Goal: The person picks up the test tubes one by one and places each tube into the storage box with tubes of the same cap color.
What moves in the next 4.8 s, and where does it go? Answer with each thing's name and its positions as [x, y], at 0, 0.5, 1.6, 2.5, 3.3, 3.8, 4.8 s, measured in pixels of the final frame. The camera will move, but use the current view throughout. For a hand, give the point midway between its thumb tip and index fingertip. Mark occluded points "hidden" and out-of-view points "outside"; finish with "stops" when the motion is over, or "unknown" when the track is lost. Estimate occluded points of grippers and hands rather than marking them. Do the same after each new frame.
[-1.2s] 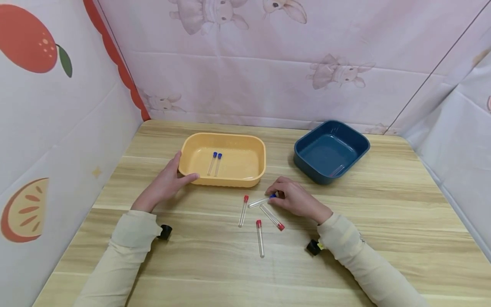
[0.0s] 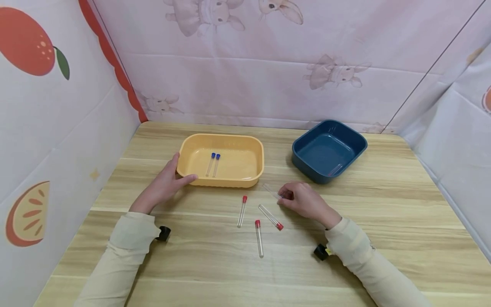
blue-capped test tube: [273, 193] [278, 194] [280, 197] [279, 197] [278, 187] [271, 169] [245, 150]
right hand: [275, 199] [277, 200] [274, 197] [274, 197] [273, 187] [265, 170] [238, 152]

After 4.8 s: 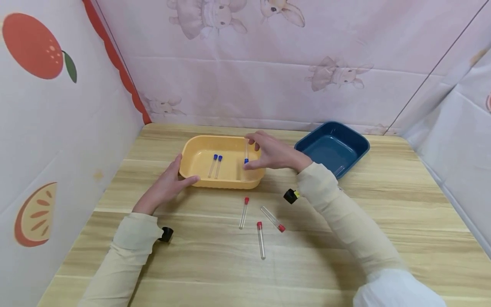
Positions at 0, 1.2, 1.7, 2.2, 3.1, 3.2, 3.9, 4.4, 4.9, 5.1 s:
blue-capped test tube: [247, 152] [229, 160] [228, 163] stops
right hand: [240, 153] [222, 159] [222, 163] [223, 165] [224, 162] [224, 161] [232, 158] [243, 158] [270, 153] [283, 151]

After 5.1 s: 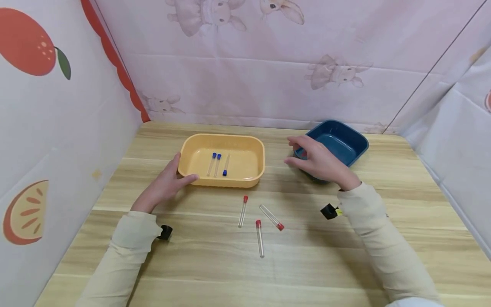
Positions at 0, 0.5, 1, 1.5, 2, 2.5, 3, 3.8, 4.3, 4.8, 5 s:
dark blue storage box: [331, 151] [331, 151] [331, 151] [331, 151] [331, 151] [330, 151] [331, 153] [326, 165] [324, 170] stops
right hand: [283, 150] [310, 150] [336, 143] [358, 137] [363, 136] [358, 138] [358, 142] [356, 161] [357, 175] [356, 180] [356, 179]

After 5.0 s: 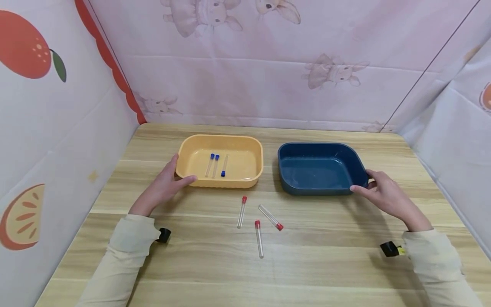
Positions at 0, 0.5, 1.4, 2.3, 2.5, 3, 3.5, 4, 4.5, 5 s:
left hand: [183, 163] [183, 163] [187, 164] [229, 207] [233, 208] [238, 210] [240, 211] stops

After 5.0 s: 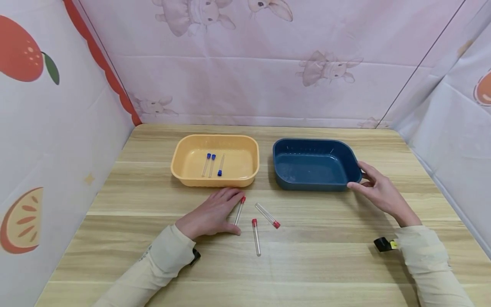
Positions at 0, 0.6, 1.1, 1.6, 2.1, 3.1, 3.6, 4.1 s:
red-capped test tube: [239, 211] [240, 213] [238, 215] [249, 208] [264, 188] [300, 158] [308, 157] [312, 159]
left hand: [240, 211] [241, 213] [240, 216] [251, 210] [265, 190] [300, 159] [308, 161] [312, 164]

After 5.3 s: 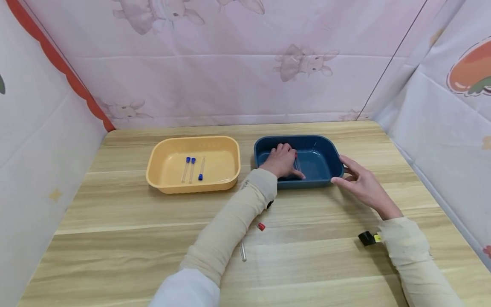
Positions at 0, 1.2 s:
left hand: [297, 169] [297, 152]

